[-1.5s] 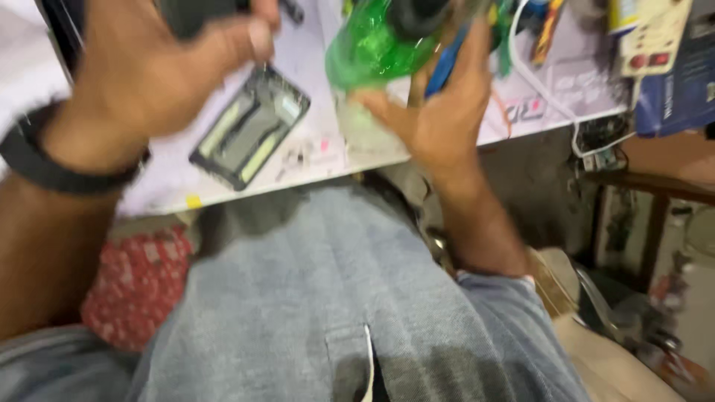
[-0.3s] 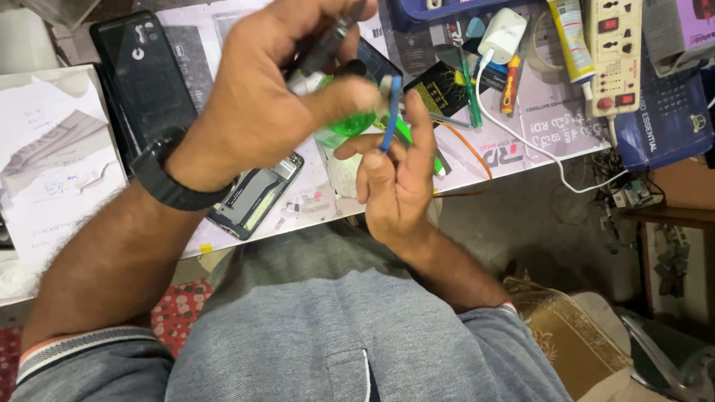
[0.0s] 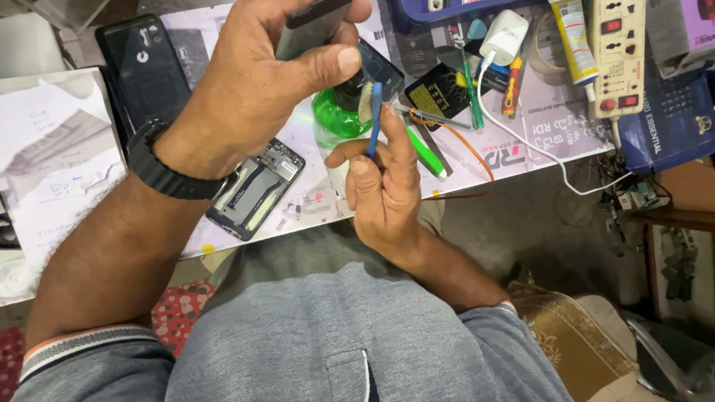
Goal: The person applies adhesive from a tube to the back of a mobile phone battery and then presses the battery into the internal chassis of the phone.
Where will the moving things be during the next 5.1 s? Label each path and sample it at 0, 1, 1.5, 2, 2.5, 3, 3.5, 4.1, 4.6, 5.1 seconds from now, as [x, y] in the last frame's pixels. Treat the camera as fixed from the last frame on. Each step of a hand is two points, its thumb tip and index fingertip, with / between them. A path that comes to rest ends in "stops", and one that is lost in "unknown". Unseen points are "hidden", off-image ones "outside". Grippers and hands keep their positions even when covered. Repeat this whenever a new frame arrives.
black phone battery: [313, 27] [332, 25] [331, 24] [203, 121] [222, 185] [278, 199] [231, 194] [238, 209] [266, 210] [268, 213]
blue toothbrush: [373, 140] [369, 146] [366, 144] [437, 164] [409, 78] [403, 99] [397, 121] [436, 151] [350, 187] [322, 190]
green spray bottle: [341, 108] [341, 108] [341, 108] [341, 108] [345, 76] [337, 95] [329, 117] [293, 127] stops
left hand: [357, 62]/[364, 20] [365, 59]/[371, 29] [365, 59]/[372, 26] [222, 121]/[237, 88] [233, 195]/[253, 155] [273, 204]/[309, 168] [229, 206]/[276, 171] [237, 219]/[273, 185] [261, 217]/[300, 183] [260, 222]/[300, 185]
right hand: [362, 163]/[388, 111] [362, 163]/[387, 110] [362, 160]/[382, 112] [399, 183]/[443, 112] [346, 89]/[417, 4] unknown

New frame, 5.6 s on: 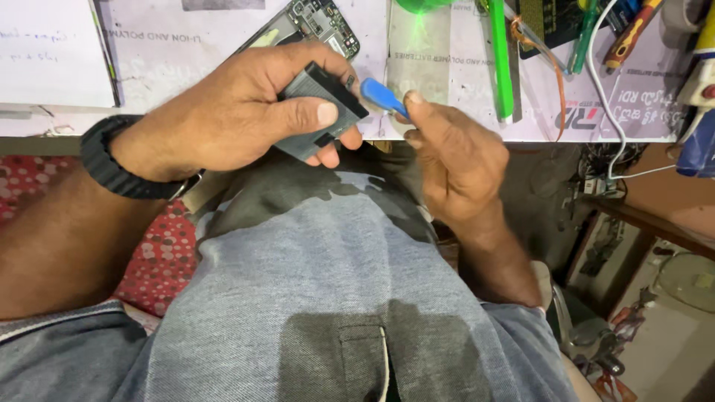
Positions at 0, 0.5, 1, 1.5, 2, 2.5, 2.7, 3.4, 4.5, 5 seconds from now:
black phone battery: [318, 112] [317, 121] [314, 90] [300, 81] [274, 65] [267, 63] [269, 63] [266, 55] [267, 38] [284, 38]
blue toothbrush: [404, 111] [385, 110] [386, 88] [386, 76] [363, 59] [359, 59] [354, 70] [352, 62] [397, 47] [361, 31]
left hand: [333, 108]/[358, 96] [333, 115]/[362, 90] [328, 89]/[361, 66] [318, 89]/[348, 71] [290, 79]/[324, 71] [283, 74]/[319, 65] [285, 74]/[322, 68] [285, 67]/[325, 59] [279, 44]/[321, 24] [297, 40]/[334, 12]
right hand: [426, 127]/[422, 95] [402, 124]/[396, 101] [406, 98]/[399, 74] [403, 89]/[390, 67] [385, 63]/[367, 44] [379, 74]/[362, 53] [381, 67]/[362, 43] [385, 56]/[370, 31] [410, 48]/[410, 28] [392, 47]/[380, 18]

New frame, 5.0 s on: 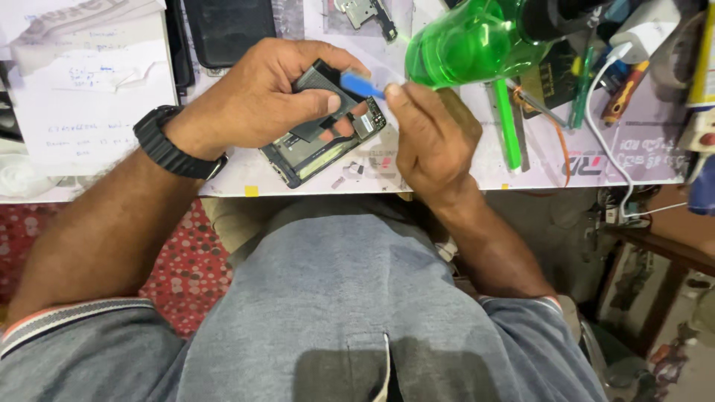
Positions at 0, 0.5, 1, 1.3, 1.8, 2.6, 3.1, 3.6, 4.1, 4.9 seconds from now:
black phone battery: [322, 100] [328, 98] [331, 90] [331, 97] [324, 89] stops
blue toothbrush: [383, 95] [389, 95] [391, 89] [390, 95] [383, 83] [387, 87] [386, 88] [388, 84] [390, 92] [384, 81]
left hand: [331, 101]/[361, 80] [341, 95]/[373, 74] [343, 95]/[376, 76] [344, 94]/[377, 73] [339, 88]/[371, 64] [334, 85]/[367, 64] [331, 92]/[364, 73] [332, 92]/[366, 74] [334, 92]/[366, 76] [330, 88]/[365, 69]

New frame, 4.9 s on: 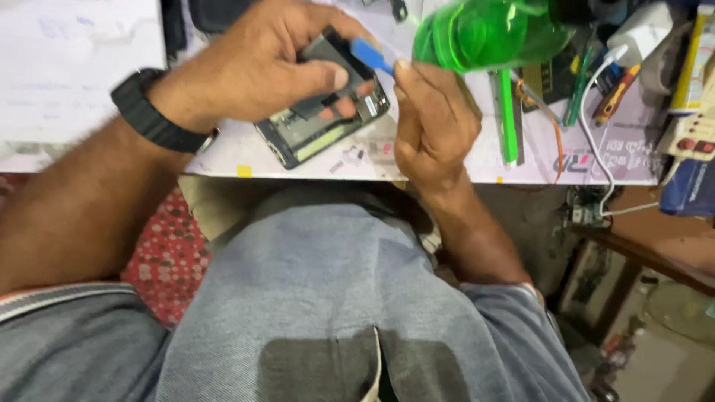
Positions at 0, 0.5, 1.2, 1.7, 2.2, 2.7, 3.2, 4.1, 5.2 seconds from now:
blue toothbrush: [393, 70] [399, 75] [394, 77] [394, 80] [403, 82] [388, 78] stops

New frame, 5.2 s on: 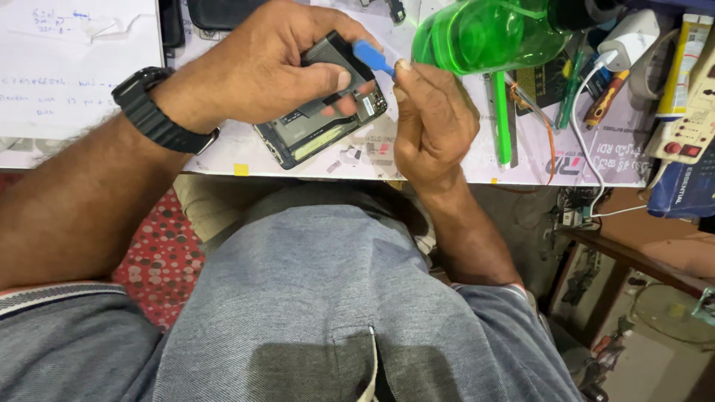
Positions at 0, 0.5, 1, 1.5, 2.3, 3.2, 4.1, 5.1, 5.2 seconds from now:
blue toothbrush: [394, 73] [393, 72] [392, 71] [412, 73] [409, 64] [402, 68] [402, 73] [395, 75] [391, 75]
left hand: [338, 74]/[376, 58] [339, 75]/[377, 61] [338, 74]/[376, 58] [336, 64]/[371, 36] [339, 69]/[373, 46] [336, 70]/[370, 47] [337, 69]/[375, 53] [339, 76]/[376, 58] [340, 78]/[377, 60]
right hand: [400, 85]/[402, 68] [400, 86]/[403, 67] [401, 85]/[404, 66] [412, 83]/[422, 66] [407, 84]/[408, 66] [409, 85]/[412, 65] [405, 83]/[409, 64] stops

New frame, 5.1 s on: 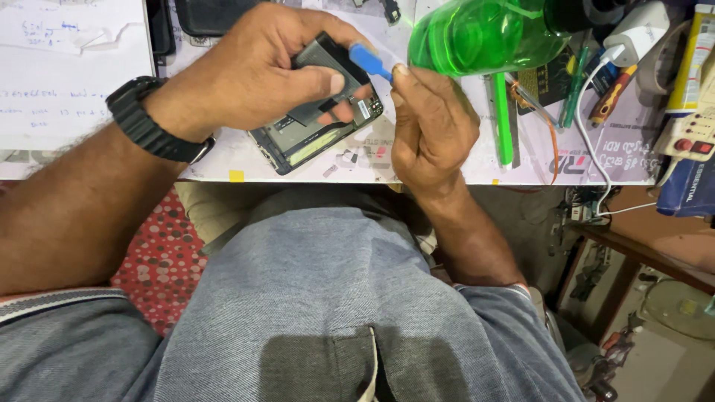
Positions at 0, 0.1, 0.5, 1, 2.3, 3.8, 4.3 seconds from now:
blue toothbrush: [390, 77] [386, 77] [393, 75] [393, 73] [384, 81] [396, 62] [385, 66]
left hand: [333, 79]/[370, 60] [335, 81]/[372, 63] [333, 75]/[369, 57] [332, 75]/[367, 56] [331, 80]/[368, 62] [330, 62]/[366, 41] [329, 61]/[367, 41]
right hand: [395, 86]/[398, 69] [396, 85]/[399, 67] [393, 86]/[397, 69] [396, 87]/[399, 70] [401, 89]/[400, 70] [400, 75]/[404, 55] [398, 75]/[400, 56]

